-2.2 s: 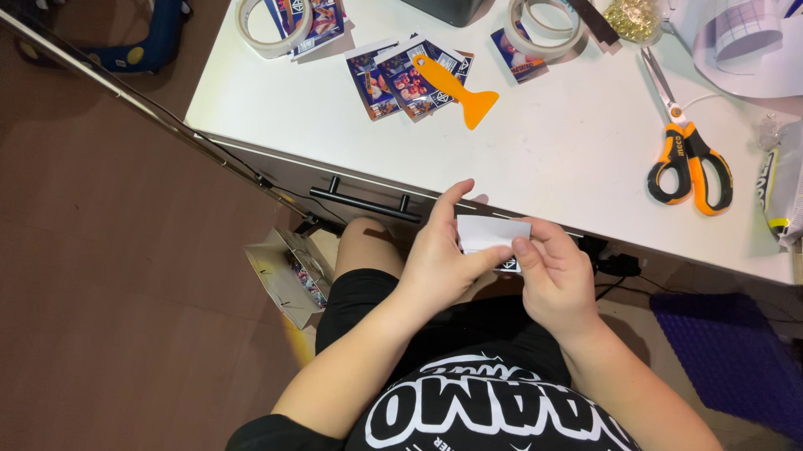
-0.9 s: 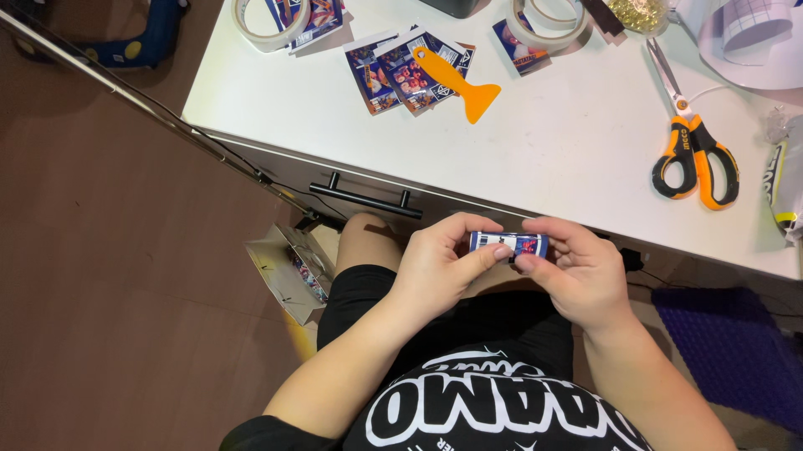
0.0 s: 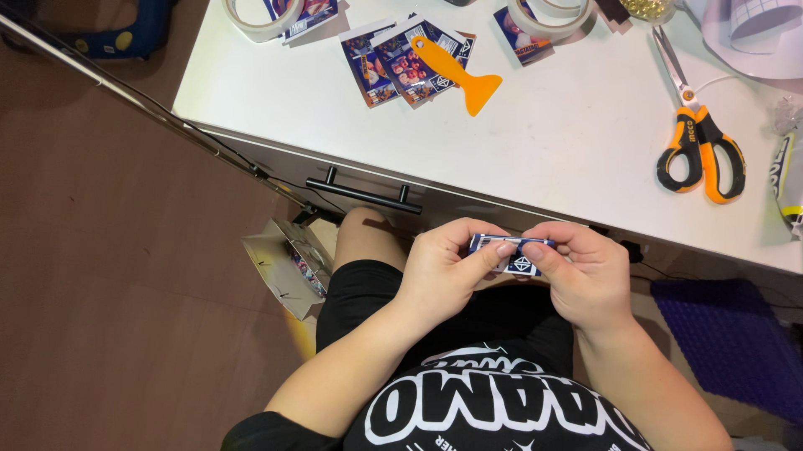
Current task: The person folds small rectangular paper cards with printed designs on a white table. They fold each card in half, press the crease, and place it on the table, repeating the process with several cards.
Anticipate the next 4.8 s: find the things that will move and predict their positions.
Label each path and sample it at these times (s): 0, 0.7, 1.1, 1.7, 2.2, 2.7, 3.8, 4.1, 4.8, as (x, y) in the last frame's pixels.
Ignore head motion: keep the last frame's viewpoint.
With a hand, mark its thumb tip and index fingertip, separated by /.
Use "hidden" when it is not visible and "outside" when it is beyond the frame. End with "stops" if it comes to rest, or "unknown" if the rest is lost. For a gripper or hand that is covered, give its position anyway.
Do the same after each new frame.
blue printed card with red-haired figure: (512, 253) (511, 258) (523, 229) (528, 223) (526, 224) (525, 225) (516, 178) (510, 171) (509, 172)
left hand: (509, 243)/(507, 234) (508, 243)/(507, 238) (507, 219)/(508, 200) (514, 196)/(515, 191) (519, 194)/(522, 189) (513, 191)/(519, 194) (512, 153)/(510, 145) (502, 164)/(506, 162) (504, 181)/(502, 177)
right hand: (525, 242)/(526, 228) (517, 240)/(518, 231) (542, 219)/(541, 218) (551, 223)/(548, 215) (546, 233)/(543, 211) (542, 235)/(541, 210) (531, 179)/(527, 168) (530, 180)/(525, 171) (524, 182)/(517, 164)

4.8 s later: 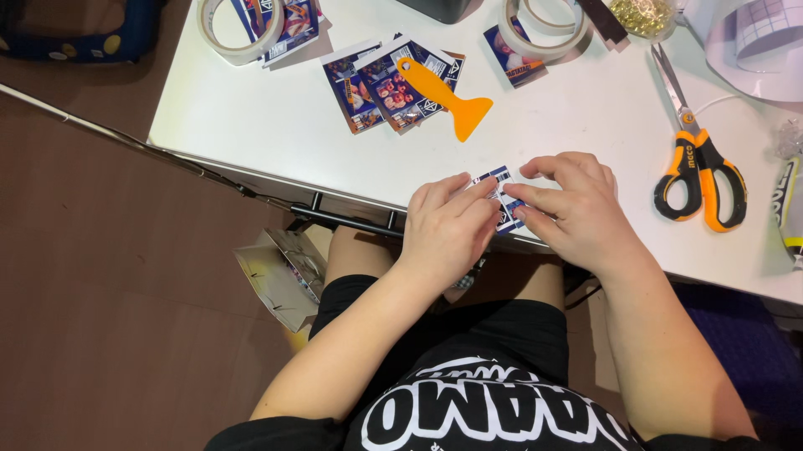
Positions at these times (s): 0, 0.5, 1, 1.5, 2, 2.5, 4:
left hand: (496, 211)/(494, 206) (496, 216)/(501, 204) (501, 235)/(510, 205) (494, 222)/(507, 206) (499, 224)/(507, 208) (499, 222)/(507, 210) (505, 216)/(505, 210)
right hand: (518, 210)/(510, 191) (517, 211)/(509, 191) (522, 205)/(511, 190) (519, 193)/(522, 187) (512, 180)/(509, 170) (510, 183)/(505, 179) (534, 225)/(543, 167)

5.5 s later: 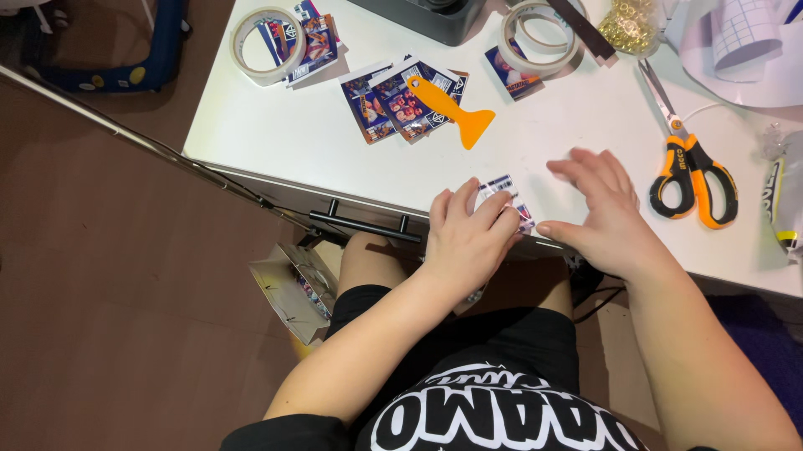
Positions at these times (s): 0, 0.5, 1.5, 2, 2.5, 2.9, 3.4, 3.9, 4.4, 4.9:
blue printed card with red-haired figure: (503, 207) (531, 248) (508, 248) (509, 214) (492, 240) (522, 221) (501, 98) (515, 58) (520, 64) (520, 71)
roll of clear tape: (537, 41) (537, 41) (537, 41) (537, 41) (537, 41) (537, 41) (543, 38) (547, 29) (545, 37) (543, 39)
left hand: (521, 228)/(508, 216) (525, 233)/(519, 213) (498, 202)/(500, 219) (505, 225)/(489, 179) (435, 156)/(445, 149) (534, 238)/(530, 166) (493, 118)/(476, 58) (511, 72)/(501, 47) (502, 70)/(495, 53) (519, 94)/(507, 67)
right hand: (538, 231)/(550, 166) (546, 234)/(541, 237) (537, 249)/(532, 255) (519, 229)/(532, 191) (511, 254)/(526, 207) (521, 248)/(555, 180) (550, 71)/(552, 51) (559, 67)/(555, 50) (556, 71)/(555, 50) (557, 77)/(550, 55)

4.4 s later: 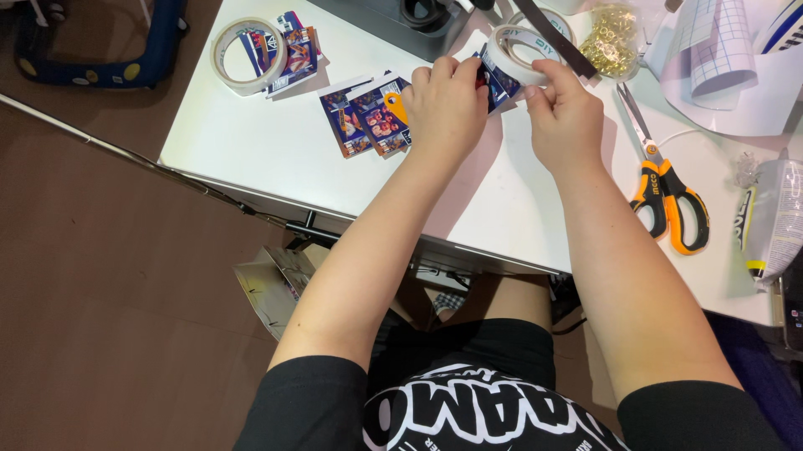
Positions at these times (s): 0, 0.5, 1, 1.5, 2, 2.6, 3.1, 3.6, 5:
blue printed card with red-haired figure: (498, 81) (499, 88) (483, 89) stops
blue printed card with group picture: (383, 119) (383, 119) (383, 119) (396, 132) (366, 112) (426, 210) (461, 255) (521, 208) (516, 224)
orange plastic scraper: (400, 109) (400, 109) (400, 109) (414, 133) (429, 127) (435, 131) (435, 131) (435, 131) (378, 117)
roll of clear tape: (523, 56) (521, 59) (517, 60) (508, 78) stops
left hand: (481, 87)/(474, 70) (497, 111)/(487, 84) (339, 121)/(334, 106) (372, 121)/(367, 72) (343, 114)/(336, 83) (429, 236)/(419, 210) (452, 275)/(447, 246) (412, 147)/(423, 134) (382, 129)/(372, 99)
right hand: (533, 89)/(533, 69) (534, 96)/(527, 74) (548, 89)/(549, 68) (432, 174)/(434, 149) (435, 170)/(438, 150) (450, 235)/(475, 198) (458, 280)/(479, 233) (518, 231)/(539, 186) (511, 248)/(525, 205)

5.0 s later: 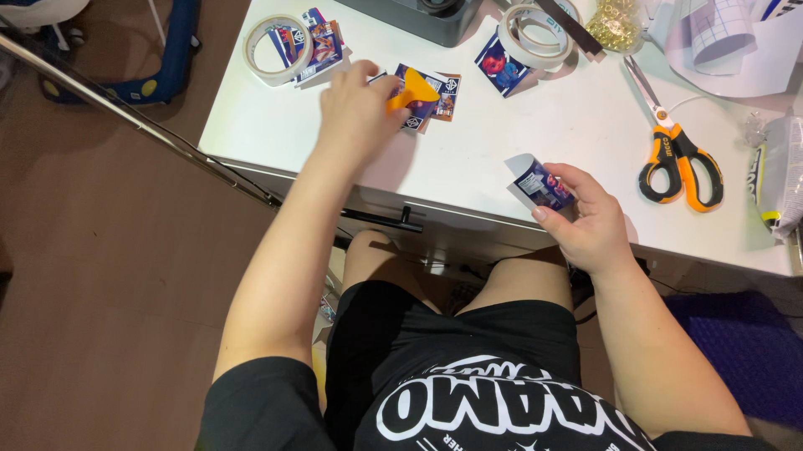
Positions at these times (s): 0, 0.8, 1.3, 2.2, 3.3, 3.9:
blue printed card with group picture: (541, 185) (523, 244) (526, 259) (523, 258) (520, 259) (517, 222)
left hand: (407, 108)/(396, 81) (515, 249)/(512, 224) (516, 263)/(510, 224) (513, 260)/(510, 231) (518, 246)/(519, 244) (513, 191)/(514, 198)
right hand: (537, 211)/(547, 170) (528, 255)/(538, 228) (545, 262)/(556, 246) (543, 261)/(554, 242) (533, 255)/(540, 251) (541, 218)/(535, 214)

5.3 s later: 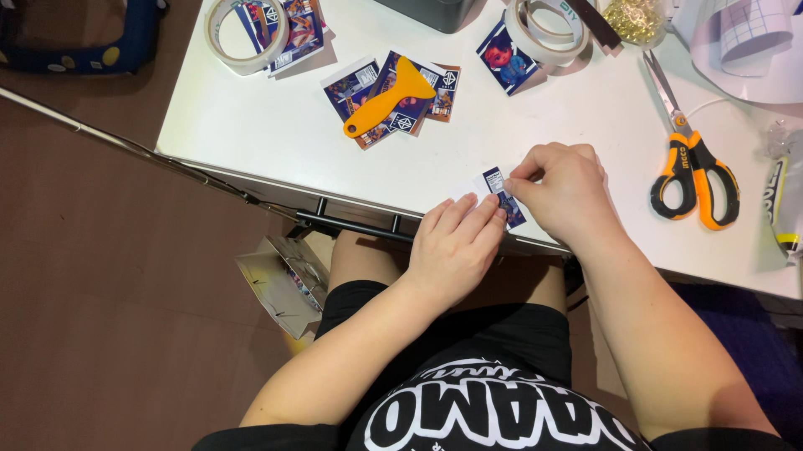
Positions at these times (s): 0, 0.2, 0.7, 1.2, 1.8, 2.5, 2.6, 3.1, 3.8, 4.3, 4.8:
blue printed card with group picture: (497, 199) (496, 198) (496, 196) (499, 198) (499, 198) (497, 197) (498, 197) (516, 215) (506, 239) (507, 250) (503, 271)
left hand: (500, 230)/(501, 214) (500, 227)/(501, 216) (501, 231)/(499, 215) (499, 236)/(498, 212) (500, 230)/(499, 214) (502, 222)/(496, 218) (502, 220)/(496, 218) (505, 212)/(500, 208) (481, 240)/(487, 223) (493, 265)/(488, 226) (484, 268)/(490, 247)
right hand: (512, 187)/(518, 184) (502, 173)/(506, 166) (520, 201)/(526, 197) (524, 210)/(519, 198) (515, 201)/(521, 199) (514, 196)/(521, 195) (518, 206)/(525, 205) (534, 223)/(547, 195) (512, 264)/(517, 264) (522, 257)/(535, 207) (528, 265)/(533, 261)

